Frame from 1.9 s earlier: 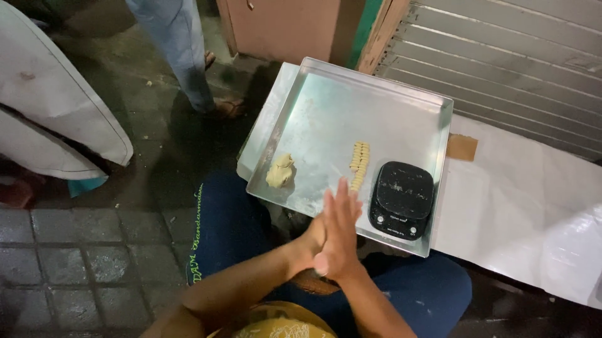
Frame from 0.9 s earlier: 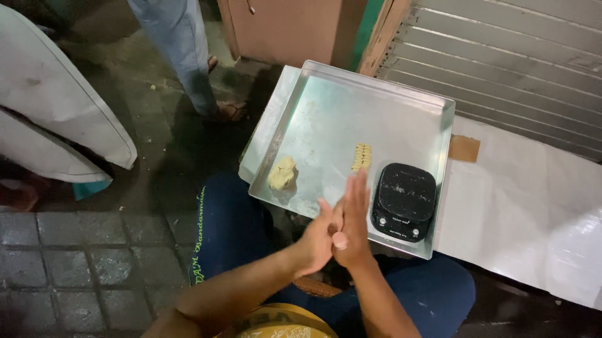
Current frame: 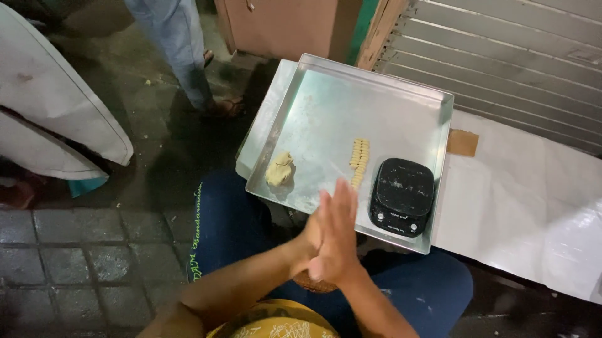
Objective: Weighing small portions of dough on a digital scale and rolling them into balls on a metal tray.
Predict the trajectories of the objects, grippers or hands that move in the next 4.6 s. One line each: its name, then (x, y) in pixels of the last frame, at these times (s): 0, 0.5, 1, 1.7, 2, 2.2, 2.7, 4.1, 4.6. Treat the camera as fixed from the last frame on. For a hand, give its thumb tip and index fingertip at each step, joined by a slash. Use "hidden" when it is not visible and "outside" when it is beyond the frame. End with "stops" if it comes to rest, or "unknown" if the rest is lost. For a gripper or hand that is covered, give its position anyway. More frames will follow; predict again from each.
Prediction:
small rolled dough piece: hidden hidden hidden hidden hidden hidden (323, 202) hidden (354, 172)
left hand: (313, 196)/(351, 185) (319, 205)/(345, 192) (317, 187)/(352, 180) (324, 199)/(348, 183) (302, 178)/(323, 162) (323, 199)/(351, 196) (297, 166)/(339, 172) (305, 177)/(296, 162) (306, 171)/(295, 169)
right hand: (315, 266)/(323, 194) (325, 264)/(337, 178) (340, 243)/(350, 169) (300, 266)/(314, 193) (308, 259)/(319, 187) (344, 216)/(351, 172) (327, 202)/(321, 186) (352, 170)/(357, 173) (331, 205)/(336, 190)

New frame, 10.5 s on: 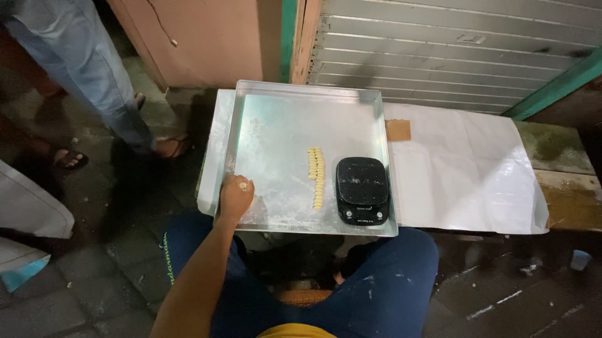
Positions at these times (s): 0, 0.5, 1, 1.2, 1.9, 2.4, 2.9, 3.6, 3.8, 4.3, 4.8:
large lump of yellow dough: (243, 187) (243, 187) (242, 187) (243, 187) (246, 189) (249, 202) (255, 204) (282, 221) (285, 217) (281, 212) (247, 197)
left hand: (251, 181)/(244, 188) (250, 182)/(245, 187) (250, 183)/(245, 187) (250, 183)/(246, 187) (252, 189)/(243, 184) (251, 211)/(246, 191) (259, 211)/(252, 199) (292, 226)/(284, 204) (290, 218)/(287, 206) (289, 215)/(284, 202) (253, 197)/(248, 192)

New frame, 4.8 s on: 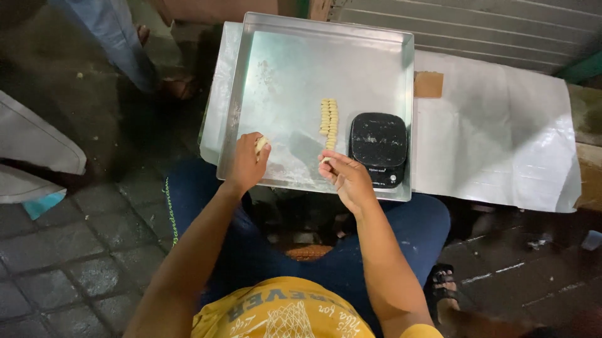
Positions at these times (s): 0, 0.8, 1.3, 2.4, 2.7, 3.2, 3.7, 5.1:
large lump of yellow dough: (261, 145) (274, 159) (276, 157) (277, 150) (276, 148) (275, 148) (278, 146) (265, 147)
small bit of dough: (325, 161) hidden hidden (354, 162) (355, 169) (366, 160) (377, 151) hidden
left hand: (268, 146)/(262, 139) (277, 166)/(280, 152) (282, 163)/(281, 149) (283, 156)/(277, 143) (282, 154)/(276, 140) (282, 153)/(275, 141) (284, 151)/(275, 139) (316, 186)/(317, 181)
right hand: (330, 160)/(325, 151) (282, 156)/(283, 151) (306, 149)/(302, 145) (360, 158)/(351, 152) (362, 161)/(359, 154) (391, 151)/(390, 142) (395, 151)/(396, 144) (315, 182)/(311, 187)

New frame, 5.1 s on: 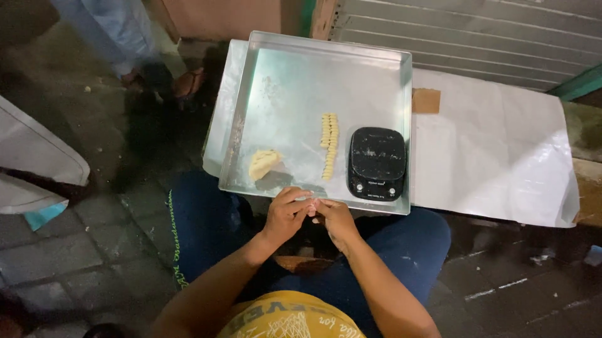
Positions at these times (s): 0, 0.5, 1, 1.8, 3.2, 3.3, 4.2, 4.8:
left hand: (313, 203)/(315, 199) (310, 203)/(312, 202) (312, 206)/(313, 201) (310, 203)/(313, 199) (311, 204)/(313, 186) (302, 193)/(306, 178) (291, 184)/(324, 180) (294, 192)/(327, 193)
right hand: (312, 200)/(309, 204) (310, 205)/(308, 206) (313, 202)/(305, 207) (312, 202)/(306, 205) (315, 203)/(313, 204) (304, 211)/(304, 203) (289, 217)/(300, 174) (264, 293)/(265, 212)

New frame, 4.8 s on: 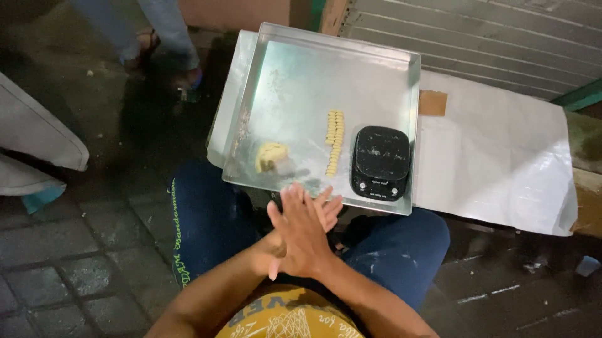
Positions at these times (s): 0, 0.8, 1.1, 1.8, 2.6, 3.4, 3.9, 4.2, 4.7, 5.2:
left hand: (297, 185)/(330, 186) (305, 181)/(350, 193) (289, 168)/(330, 173) (286, 247)/(296, 185) (279, 164)/(324, 163) (314, 222)/(334, 187) (302, 191)/(325, 219) (282, 173)/(322, 170) (296, 205)/(305, 177) (294, 191)/(324, 180)
right hand: (265, 283)/(268, 203) (279, 244)/(296, 178) (300, 220)/(307, 175) (285, 242)/(301, 180) (282, 256)/(282, 195) (300, 213)/(313, 172) (304, 224)/(319, 169) (278, 267)/(276, 204) (277, 270)/(279, 203) (270, 260)/(286, 203)

